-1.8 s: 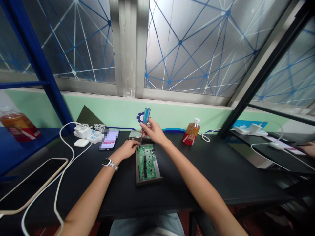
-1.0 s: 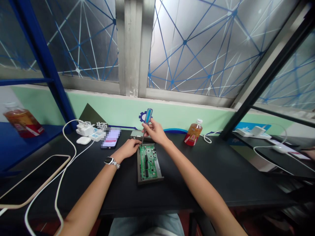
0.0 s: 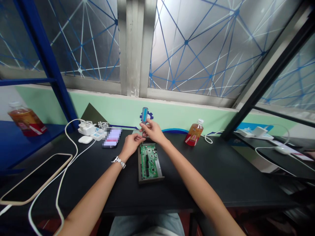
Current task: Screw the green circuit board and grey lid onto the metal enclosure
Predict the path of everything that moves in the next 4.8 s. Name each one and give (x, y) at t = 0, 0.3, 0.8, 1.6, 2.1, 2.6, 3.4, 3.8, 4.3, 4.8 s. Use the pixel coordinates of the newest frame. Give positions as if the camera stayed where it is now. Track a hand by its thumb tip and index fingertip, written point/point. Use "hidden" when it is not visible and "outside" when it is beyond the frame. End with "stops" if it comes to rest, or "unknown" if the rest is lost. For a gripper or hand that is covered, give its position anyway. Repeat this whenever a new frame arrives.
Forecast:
left hand: (146, 139)/(143, 140) (145, 139)/(145, 140) (146, 139)/(143, 137) (146, 139)/(146, 138) (146, 139)/(144, 140) (146, 139)/(146, 138) (146, 139)/(144, 139) (146, 138)/(146, 139) (142, 148)/(146, 139) (136, 141)/(135, 141)
right hand: (141, 126)/(143, 127) (141, 131)/(140, 129) (141, 131)/(144, 131) (142, 131)/(141, 131) (140, 131)/(142, 131) (142, 132)/(142, 132) (141, 128)/(141, 126) (142, 126)/(145, 126) stops

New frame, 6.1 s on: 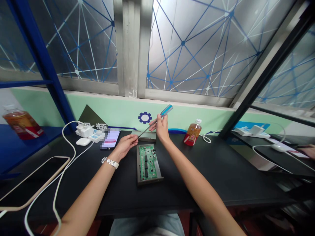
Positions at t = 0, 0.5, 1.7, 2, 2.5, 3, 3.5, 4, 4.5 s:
blue-handled screwdriver: (157, 119) (160, 116) (152, 122) (152, 122) (152, 122) (150, 121) (147, 121) (149, 121) (150, 121)
left hand: (139, 137)/(138, 137) (139, 136)/(139, 136) (135, 147)/(140, 146) (138, 147)/(141, 146) (146, 142)/(148, 141) (150, 140)/(148, 139) (148, 139)/(149, 139) stops
right hand: (159, 114)/(159, 118) (159, 113)/(161, 116) (149, 124)/(151, 125) (149, 124)/(151, 125) (148, 124)/(150, 125) (146, 124)/(149, 124) (144, 131)/(144, 129) (146, 131)/(148, 131) (144, 131)/(144, 129)

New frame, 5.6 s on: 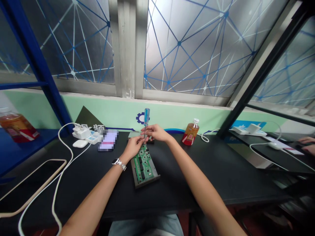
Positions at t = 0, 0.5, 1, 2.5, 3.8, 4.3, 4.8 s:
blue-handled screwdriver: (146, 122) (145, 122) (146, 122) (148, 122) (167, 151) stops
metal enclosure with green circuit board: (144, 167) (144, 167) (144, 167) (144, 167) (146, 165) (139, 158) (135, 154)
grey metal lid: (137, 135) (137, 135) (137, 135) (137, 135) (141, 136) (159, 122) (153, 133)
left hand: (146, 139)/(148, 141) (147, 140)/(145, 141) (147, 140)/(149, 141) (146, 142)/(148, 140) (138, 155)/(134, 158) (135, 146)/(133, 145) (128, 141)/(128, 142)
right hand: (143, 134)/(142, 133) (142, 133)/(146, 133) (144, 133)/(146, 134) (145, 127)/(150, 128) (150, 142)/(149, 138) (163, 130)/(166, 130) unknown

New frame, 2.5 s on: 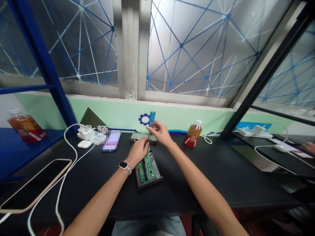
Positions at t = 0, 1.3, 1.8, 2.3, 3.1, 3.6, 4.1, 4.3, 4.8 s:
blue-handled screwdriver: (151, 124) (170, 153) stops
metal enclosure with green circuit board: (147, 168) (148, 166) (142, 159) (137, 155) (136, 158) (138, 158) (155, 142) (150, 147) (149, 150)
grey metal lid: (143, 137) (143, 138) (161, 124) (156, 134) (146, 153) (146, 155) (153, 145) (149, 152) (149, 155)
left hand: (149, 143)/(151, 141) (140, 156)/(136, 159) (138, 147)/(136, 146) (131, 142)/(131, 143) (129, 143)/(134, 145) (141, 145)/(136, 141) (128, 152)/(128, 151) (130, 152)/(132, 151) (128, 150)/(129, 151)
right hand: (148, 129)/(152, 129) (152, 143)/(152, 139) (166, 131)/(168, 131) unknown

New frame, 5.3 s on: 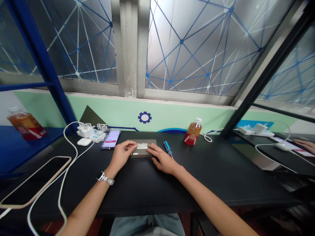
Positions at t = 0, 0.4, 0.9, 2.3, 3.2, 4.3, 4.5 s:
blue-handled screwdriver: (169, 149) (172, 158) (174, 142) (153, 127) stops
left hand: (137, 146)/(137, 145) (142, 148)/(141, 147) (139, 145)/(140, 146) (152, 150)/(153, 149) (152, 148)/(153, 148) (154, 147)/(155, 146) (155, 147)/(152, 147)
right hand: (154, 159)/(146, 149) (169, 156)/(173, 157) (171, 142)/(171, 144) (152, 134)/(154, 140) (149, 137)/(150, 138) (151, 140)/(149, 139) (150, 140)/(152, 141)

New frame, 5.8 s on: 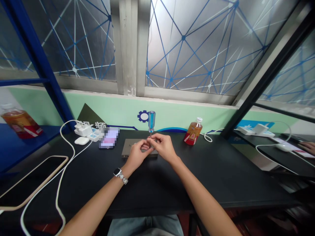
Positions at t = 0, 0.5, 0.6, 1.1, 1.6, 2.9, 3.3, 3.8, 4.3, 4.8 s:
blue-handled screwdriver: (151, 128) (151, 127) (151, 127) (155, 128) (156, 128) (156, 128) (151, 128) (152, 127) (167, 126) (171, 131)
left hand: (153, 148)/(152, 146) (152, 147)/(156, 147) (152, 147)/(156, 146) (153, 148)/(153, 147) (151, 147)/(154, 147) (151, 147)/(153, 147) (152, 147)/(151, 148) (152, 147)/(153, 147) (150, 156)/(149, 140) (150, 148)/(136, 139)
right hand: (149, 140)/(148, 141) (150, 135)/(149, 129) (152, 131)/(148, 128) (149, 131)/(154, 129) (150, 132)/(155, 129) (150, 140)/(147, 138) (147, 140)/(146, 140) (150, 140)/(150, 140) (162, 133)/(163, 132) (164, 135)/(169, 134)

